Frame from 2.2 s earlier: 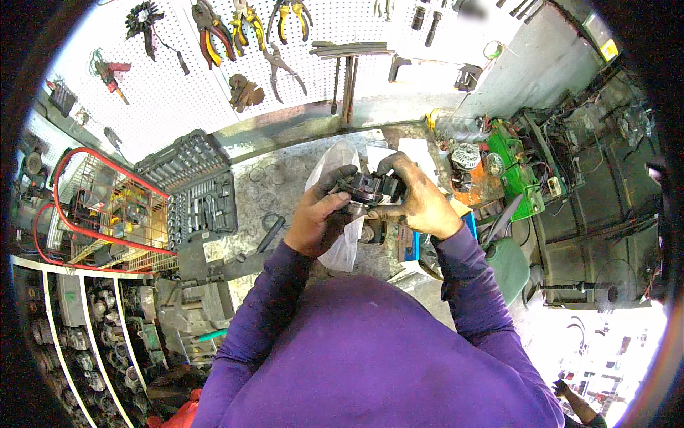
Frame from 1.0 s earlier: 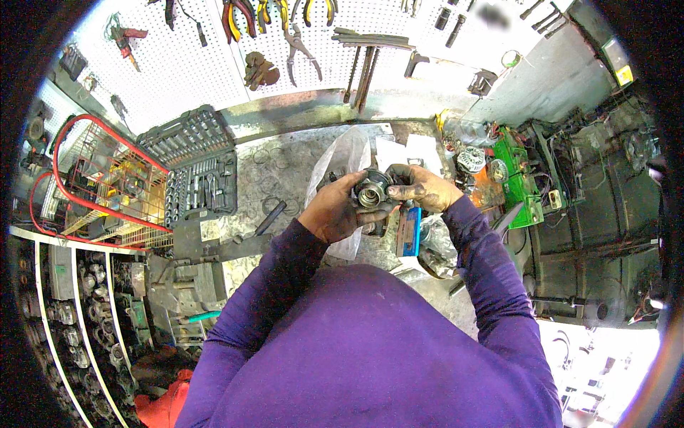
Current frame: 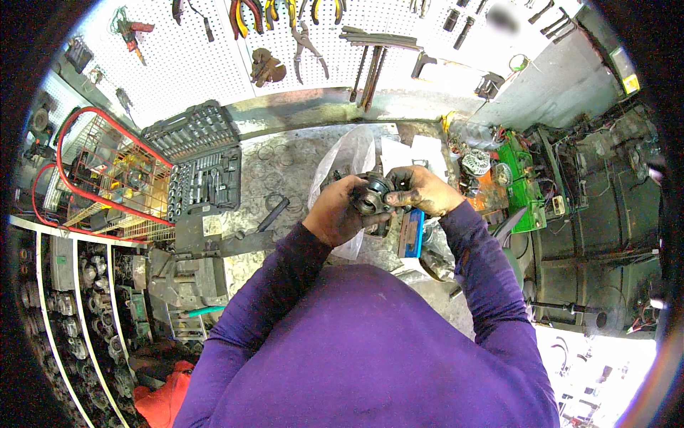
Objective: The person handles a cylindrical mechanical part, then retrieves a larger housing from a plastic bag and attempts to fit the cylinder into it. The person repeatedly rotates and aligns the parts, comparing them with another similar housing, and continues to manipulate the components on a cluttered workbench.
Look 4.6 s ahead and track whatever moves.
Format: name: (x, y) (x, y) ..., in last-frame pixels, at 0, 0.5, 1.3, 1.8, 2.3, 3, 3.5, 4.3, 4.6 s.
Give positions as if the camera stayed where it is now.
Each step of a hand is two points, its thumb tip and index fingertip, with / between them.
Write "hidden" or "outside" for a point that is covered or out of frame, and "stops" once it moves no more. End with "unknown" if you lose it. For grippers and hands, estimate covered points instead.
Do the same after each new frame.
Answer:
black cylindrical mechanical part: (373, 194) (378, 188) (382, 194) (296, 229) (299, 297) (334, 271) (349, 226) (266, 287) (247, 324)
broom with green handle and yellow bristles: (192, 314) (192, 314) (192, 314) (192, 314) (192, 314) (192, 314) (192, 314) (209, 335) outside
left hand: (363, 183)/(379, 183) (361, 183)/(373, 171) (363, 199)/(371, 193) (291, 234)/(262, 227) (302, 308)/(265, 302) (351, 280)/(291, 267) (280, 316)/(260, 297) (211, 334)/(206, 338) outside
right hand: (385, 201)/(382, 191) (389, 209)/(390, 172) (387, 213)/(396, 174) (309, 243)/(288, 212) (319, 292)/(283, 285) (357, 287)/(311, 264) (354, 251)/(344, 217) (274, 296)/(255, 285) (243, 327)/(234, 323)

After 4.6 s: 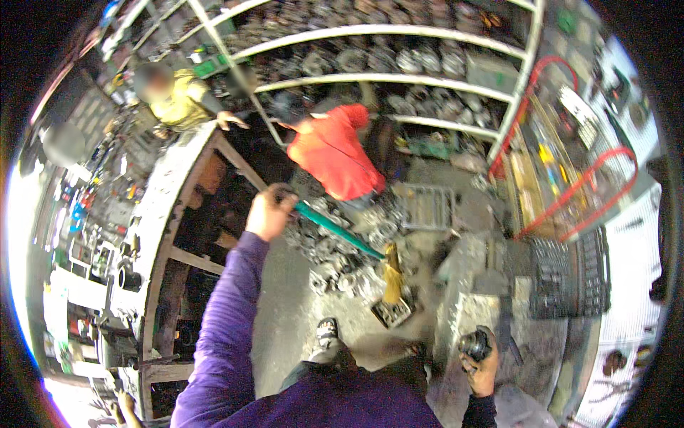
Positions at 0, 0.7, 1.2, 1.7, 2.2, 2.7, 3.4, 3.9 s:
black cylindrical mechanical part: (474, 345) (367, 295) (443, 367) (497, 416) (500, 415) (520, 406) (539, 393) (545, 411)
broom with green handle and yellow bristles: (358, 244) (164, 130) hidden hidden hidden hidden hidden hidden
left hand: (293, 199)/(288, 192) (122, 97)/(117, 99) (357, 293)/(374, 273) (485, 416)/(502, 402) (497, 411)/(503, 406) (531, 400)/(526, 397) (548, 384)/(545, 386) (554, 407)/(551, 405)
right hand: (475, 342)/(475, 328) (351, 306)/(373, 277) (415, 369)/(459, 354) (475, 422)/(520, 413) (484, 422)/(513, 424) outside (423, 423)/outside (444, 423)/outside

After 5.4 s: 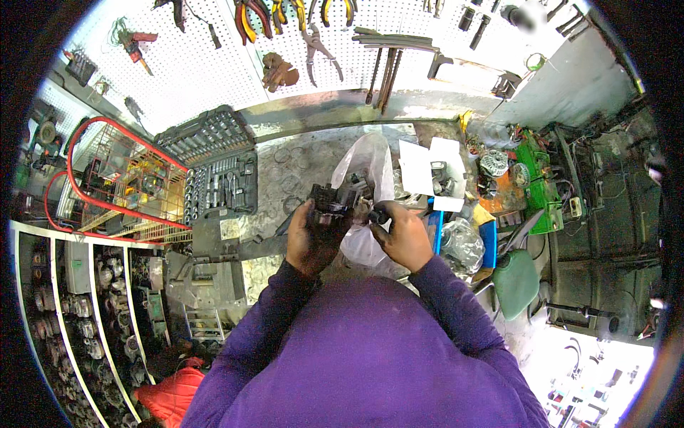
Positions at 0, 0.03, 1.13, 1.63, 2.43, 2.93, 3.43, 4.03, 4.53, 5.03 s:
black cylindrical mechanical part: (332, 204) (332, 205) (306, 207) (353, 223) (417, 211) (422, 204) (405, 191) (409, 210) (416, 202) (406, 196)
large grey metal housing: (355, 194) (355, 194) (355, 194) (355, 194) (357, 186) hidden hidden (340, 217) (360, 173) (355, 178)
translucent plastic bag: (364, 187) (364, 187) (364, 187) (364, 187) (357, 221) (349, 222) (346, 212) (354, 187) stops
small dark metal ring piece: (377, 216) (377, 217) (370, 234) hidden hidden hidden hidden hidden hidden hidden
left hand: (307, 199)/(331, 188) (307, 198)/(331, 187) (274, 219)/(305, 195) (342, 234)/(348, 207) (363, 192)/(357, 196) (354, 197)/(346, 197) (340, 209)/(331, 202) (333, 225)/(311, 196) (359, 182)/(332, 148) (341, 188)/(327, 164)
right hand: (376, 227)/(380, 211) (374, 227)/(378, 211) (374, 240)/(376, 231) (376, 257)/(370, 203) (417, 227)/(414, 193) (418, 215)/(417, 190) (403, 205)/(400, 175) (408, 227)/(405, 189) (416, 219)/(417, 184) (414, 209)/(409, 178)

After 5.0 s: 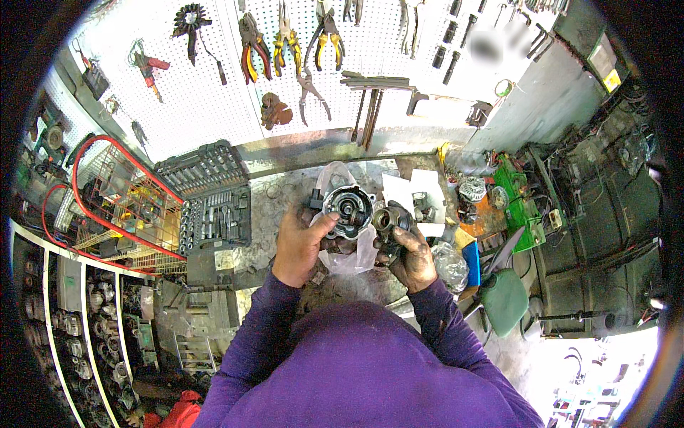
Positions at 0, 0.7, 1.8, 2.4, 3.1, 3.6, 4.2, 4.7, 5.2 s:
black cylindrical mechanical part: (390, 223) (394, 233) (393, 230) (395, 233) (397, 236) (395, 238) (395, 238) (402, 245) (393, 301)
large grey metal housing: (345, 208) (348, 215) (346, 216) (345, 216) (349, 220) (350, 222) (349, 221) (350, 221) (330, 228)
left hand: (334, 215)/(321, 196) (341, 229)/(324, 202) (339, 228)/(323, 206) (337, 224)/(323, 205) (336, 229)/(334, 217) (342, 232)/(328, 211) (344, 234)/(326, 210) (342, 230)/(329, 210) (307, 224)/(320, 223)
right hand: (397, 232)/(391, 207) (403, 242)/(396, 214) (402, 239)/(394, 214) (413, 236)/(395, 216) (423, 230)/(394, 216) (421, 232)/(394, 218) (421, 233)/(393, 219) (429, 238)/(403, 227) (397, 291)/(390, 291)

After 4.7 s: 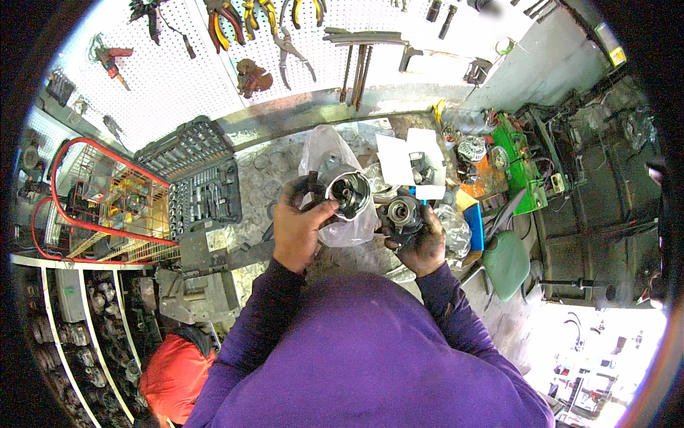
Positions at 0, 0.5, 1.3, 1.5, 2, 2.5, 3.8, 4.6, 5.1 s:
black cylindrical mechanical part: (402, 213) (394, 268) (377, 256) (379, 257) (391, 262) (423, 238) hidden hidden hidden
large grey metal housing: (343, 190) (324, 198) (320, 206) (321, 208) (324, 209) (360, 215) (345, 211) stops
left hand: (334, 203)/(318, 180) (296, 198)/(311, 194) (289, 194)/(309, 196) (288, 195)/(311, 196) (292, 194)/(312, 193) (349, 204)/(339, 191) (331, 201)/(320, 191) (337, 223)/(312, 194) (339, 221)/(321, 196)
right hand: (432, 206)/(402, 193) (398, 258)/(391, 258) (374, 264)/(385, 249) (373, 266)/(385, 250) (383, 270)/(397, 253) (405, 241)/(408, 218) (388, 249)/(395, 232) (374, 259)/(375, 258) (375, 214)/(362, 185)

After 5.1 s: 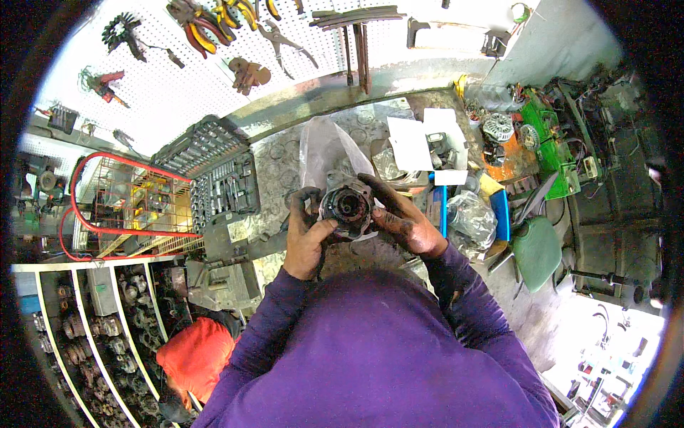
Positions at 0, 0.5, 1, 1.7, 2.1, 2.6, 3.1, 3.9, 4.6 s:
large grey metal housing: (345, 205) (323, 216) (319, 214) (332, 224) (333, 227) (358, 221) (382, 211) (378, 157) (391, 143)
left hand: (336, 219)/(320, 192) (323, 216)/(308, 199) (291, 207)/(324, 202) (300, 220)/(324, 212) (303, 220)/(328, 210) (342, 234)/(333, 194) (359, 221)/(340, 180) (326, 123)/(373, 122) (347, 103)/(390, 103)
right hand: (372, 212)/(363, 178) (358, 224)/(354, 184) (361, 229)/(354, 196) (365, 238)/(362, 215) (373, 241)/(373, 217) (391, 230)/(382, 207) (404, 199)/(392, 192) (419, 141)/(391, 136) (397, 151)/(410, 120)

